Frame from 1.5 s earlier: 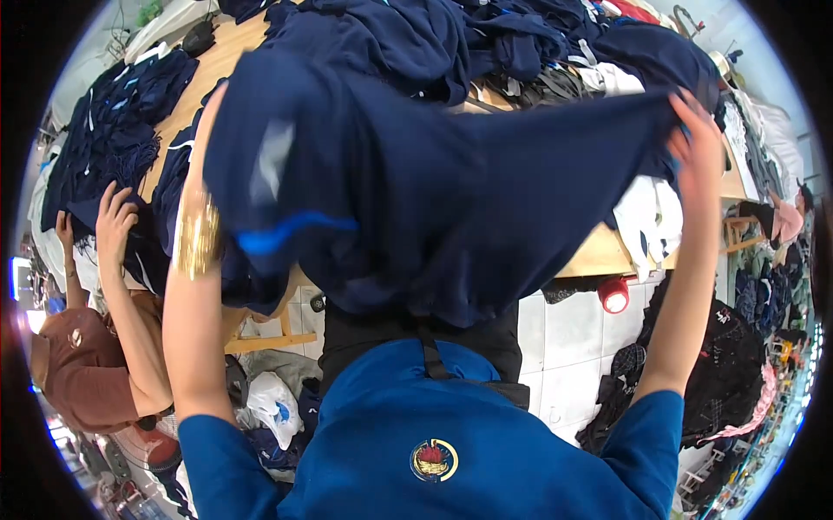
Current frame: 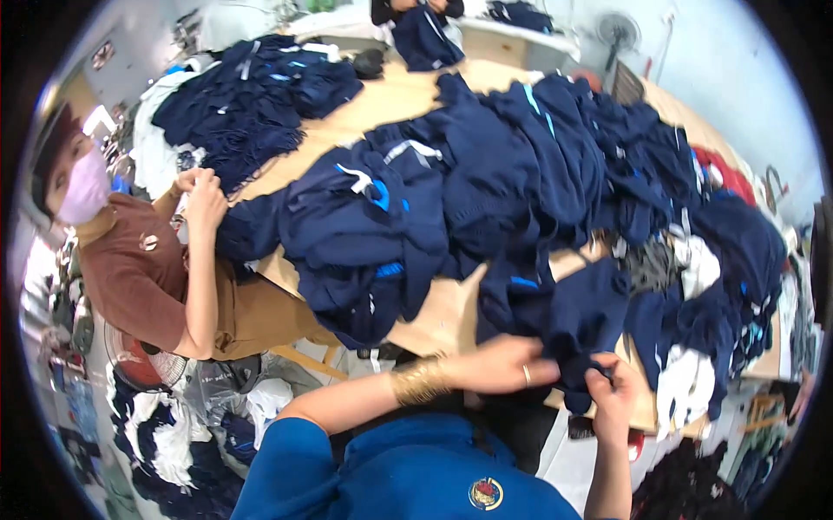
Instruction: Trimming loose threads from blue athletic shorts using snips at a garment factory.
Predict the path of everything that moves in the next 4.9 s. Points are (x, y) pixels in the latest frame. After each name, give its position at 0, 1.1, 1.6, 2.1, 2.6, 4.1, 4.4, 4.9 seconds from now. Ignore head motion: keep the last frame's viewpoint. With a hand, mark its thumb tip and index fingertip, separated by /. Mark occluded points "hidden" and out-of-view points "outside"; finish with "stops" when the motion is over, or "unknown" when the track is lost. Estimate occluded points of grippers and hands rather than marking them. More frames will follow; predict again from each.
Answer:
navy shorts with bright blue trim: (560, 312) (282, 36) (327, 77) (327, 77) (327, 77) hidden hidden hidden
navy shorts with light blue stripes: (540, 162) (540, 162) (531, 149) (581, 242) (539, 332) (548, 330) (564, 327) (537, 310)
blue-handled thread snips: (604, 373) (633, 371) (610, 399) (644, 405) (613, 392) (637, 399) (632, 392) (554, 411)
left hand: (547, 376)/(530, 366) (252, 19)/(251, 17) (512, 198)/(516, 173) (609, 307)/(607, 300) (472, 278)/(466, 290) (571, 359)/(584, 354) (545, 301)/(550, 293) (476, 341)/(488, 324)
right hand: (599, 369)/(598, 361) (619, 359)/(616, 353) (599, 391)/(602, 382) (634, 393)/(626, 391) (606, 387)/(604, 388) (620, 398)/(626, 394) (618, 391)/(628, 384) (555, 407)/(561, 388)

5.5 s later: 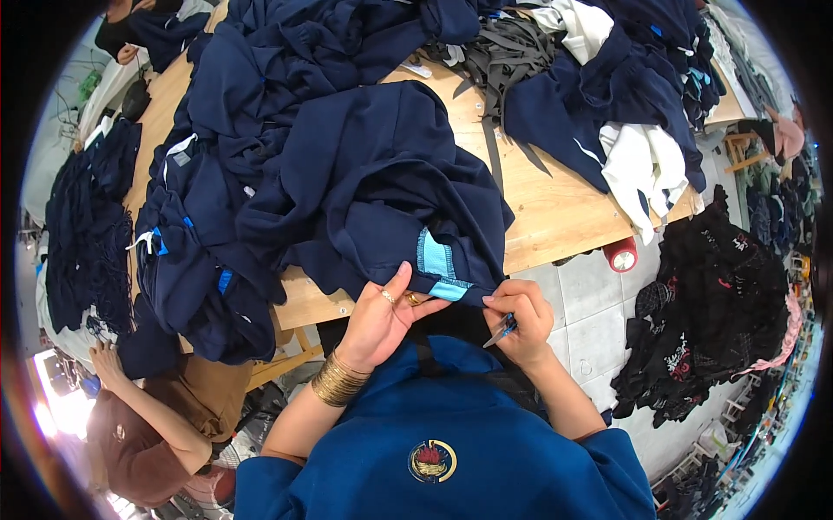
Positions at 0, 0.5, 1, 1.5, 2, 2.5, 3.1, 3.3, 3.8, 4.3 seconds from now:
blue-handled thread snips: (502, 330) (499, 336) (501, 340) (504, 340) (471, 345) (484, 308) (464, 296) (463, 295) (542, 237) (577, 172)
left hand: (397, 260)/(434, 263) (390, 268)/(427, 266) (424, 298)/(420, 262) (427, 301)/(420, 265) (433, 300)/(432, 279) (433, 299)/(433, 275) (426, 296)/(433, 275) (430, 298)/(436, 276) (401, 338)/(398, 320) (347, 207)/(353, 200)
right hand: (487, 301)/(492, 302) (489, 310)/(488, 303) (490, 312)/(490, 305) (482, 316)/(485, 306) (458, 313)/(451, 305) (464, 308)/(467, 280) (459, 310)/(462, 277) (457, 309)/(462, 276) (514, 235)/(530, 208) (551, 178)/(548, 174)

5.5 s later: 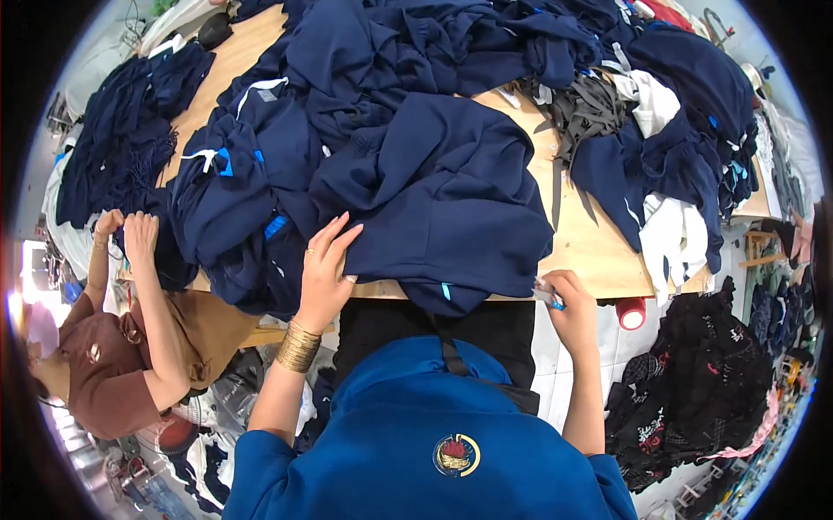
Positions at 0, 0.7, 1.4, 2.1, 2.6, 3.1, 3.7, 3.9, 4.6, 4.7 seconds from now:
navy shorts with light blue stripes: (442, 201) (484, 222) (466, 243) (451, 255) (451, 260) (437, 244) (426, 232) (424, 231) (393, 258) (394, 260)
blue-handled thread snips: (549, 296) (552, 261) (554, 227) (598, 277) (543, 285) (575, 243) (580, 205) (581, 201) (546, 308) (556, 299)
left hand: (346, 273)/(361, 230) (382, 223)/(381, 185) (480, 279)/(488, 266) (365, 205)/(371, 191) (496, 184)/(489, 175) (356, 124)/(363, 126) (265, 135)/(277, 138) (268, 136)/(280, 139) (296, 267)/(300, 267) (295, 265)/(302, 265)
right hand: (548, 297)/(543, 286) (668, 275)/(670, 260) (531, 234)/(543, 205) (585, 267)/(585, 263) (542, 290)/(553, 286) (558, 257)/(548, 243) (550, 223)/(557, 207) (549, 218)/(556, 205) (536, 305)/(531, 298) (542, 297)/(538, 293)

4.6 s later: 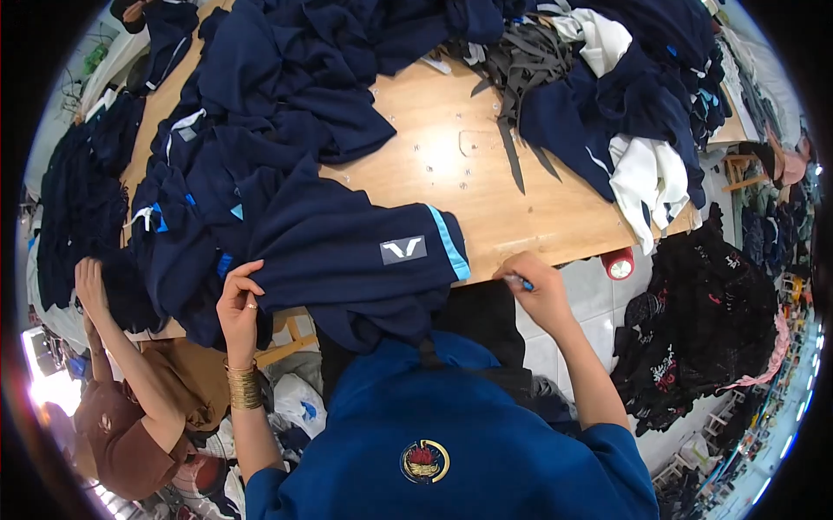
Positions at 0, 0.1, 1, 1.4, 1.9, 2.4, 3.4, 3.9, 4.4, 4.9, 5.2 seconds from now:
navy shorts with light blue stripes: (351, 260) (353, 261) (422, 232) (419, 231) (440, 250) (436, 232) (462, 253) (432, 246) (438, 235) (440, 245) (482, 235)
blue-handled thread snips: (519, 281) (528, 269) (626, 218) (494, 228) (493, 228) (556, 286) (602, 253) (481, 286) (472, 311) (642, 228) (622, 222)
left hand: (256, 294)/(259, 294) (255, 292)/(261, 292) (284, 275)/(280, 251) (319, 243)/(312, 238) (403, 233)/(395, 220) (494, 298)/(519, 261) (480, 268)/(485, 259) (411, 210)/(432, 205) (373, 194)/(422, 180) (391, 228)/(402, 202) (323, 229)/(319, 209)
right hand: (508, 279)/(501, 273) (512, 270)/(508, 266) (618, 208)/(621, 203) (488, 226)/(495, 209) (468, 228)/(465, 215) (550, 281)/(555, 265) (583, 250)/(569, 259) (462, 280)/(471, 252) (467, 291)/(470, 286) (606, 214)/(610, 200) (613, 210)/(620, 199)

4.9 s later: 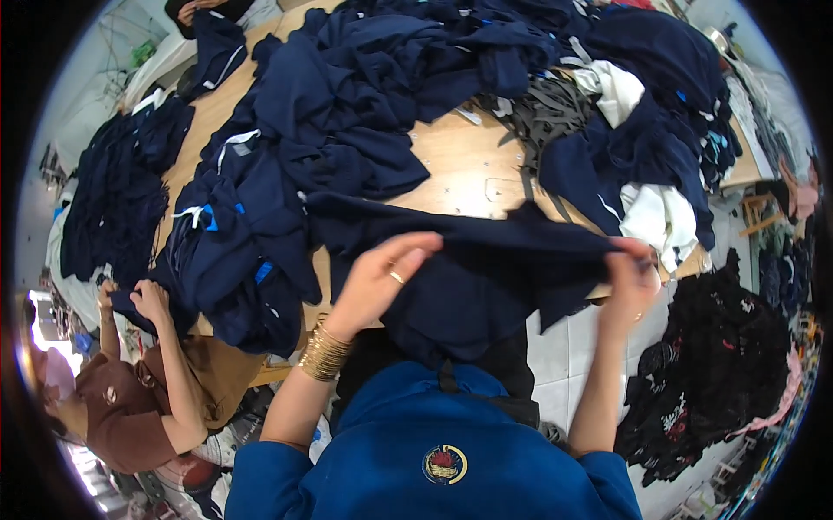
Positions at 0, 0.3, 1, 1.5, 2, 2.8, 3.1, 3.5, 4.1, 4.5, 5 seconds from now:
navy shorts with light blue stripes: (462, 273) (501, 271) (494, 268) (488, 292) (497, 289) (520, 299) (497, 295) (507, 286) (518, 278) (565, 311) (473, 238)
blue-handled thread snips: (644, 265) (629, 262) (528, 224) (572, 319) (563, 304) (654, 279) (573, 292) (481, 356) (504, 345) (756, 310) (687, 261)
left hand: (421, 256)/(431, 235) (357, 253)/(355, 236) (404, 236)/(411, 228) (412, 342)/(407, 342) (483, 310)/(497, 294) (428, 280)/(431, 271) (437, 267)/(440, 275) (436, 251)/(453, 251) (460, 277)/(477, 272) (460, 304)/(457, 276) (412, 329)/(419, 301)
right hand: (612, 254)/(616, 241) (620, 251)/(628, 241) (516, 230)/(521, 221) (557, 323)/(563, 311) (531, 312)/(537, 308) (632, 271)/(630, 267) (557, 282)/(560, 266) (484, 347)/(478, 337) (486, 326)/(498, 312) (743, 304)/(733, 272) (685, 245)/(683, 249)

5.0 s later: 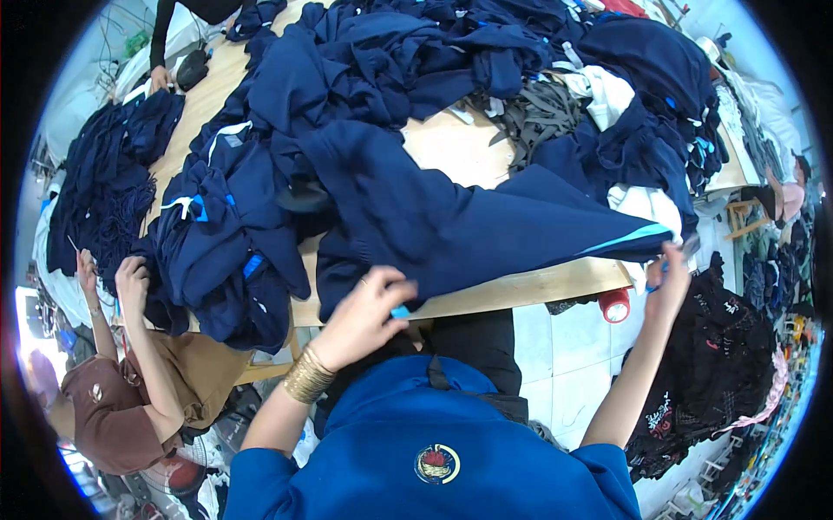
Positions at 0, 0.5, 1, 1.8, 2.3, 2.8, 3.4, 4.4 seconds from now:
navy shorts with light blue stripes: (462, 234) (446, 233) (447, 228) (492, 235) (502, 250) (493, 250) (498, 249) (505, 243)
blue-handled thread snips: (672, 259) (464, 259) (535, 244) (668, 217) (610, 198) (564, 211) (554, 312) (528, 301)
left hand: (404, 323)/(411, 294) (339, 216)/(346, 206) (400, 186)/(397, 175) (327, 143)/(352, 150) (436, 228)/(441, 197) (497, 271)/(498, 272) (493, 280)/(496, 276) (492, 287)/(499, 273)
right hand: (670, 243)/(668, 247) (440, 254)/(450, 241) (480, 211)/(492, 197) (644, 233)/(638, 215) (582, 203)/(573, 205) (549, 208)/(561, 201) (515, 303)/(522, 298) (520, 313)/(540, 295)

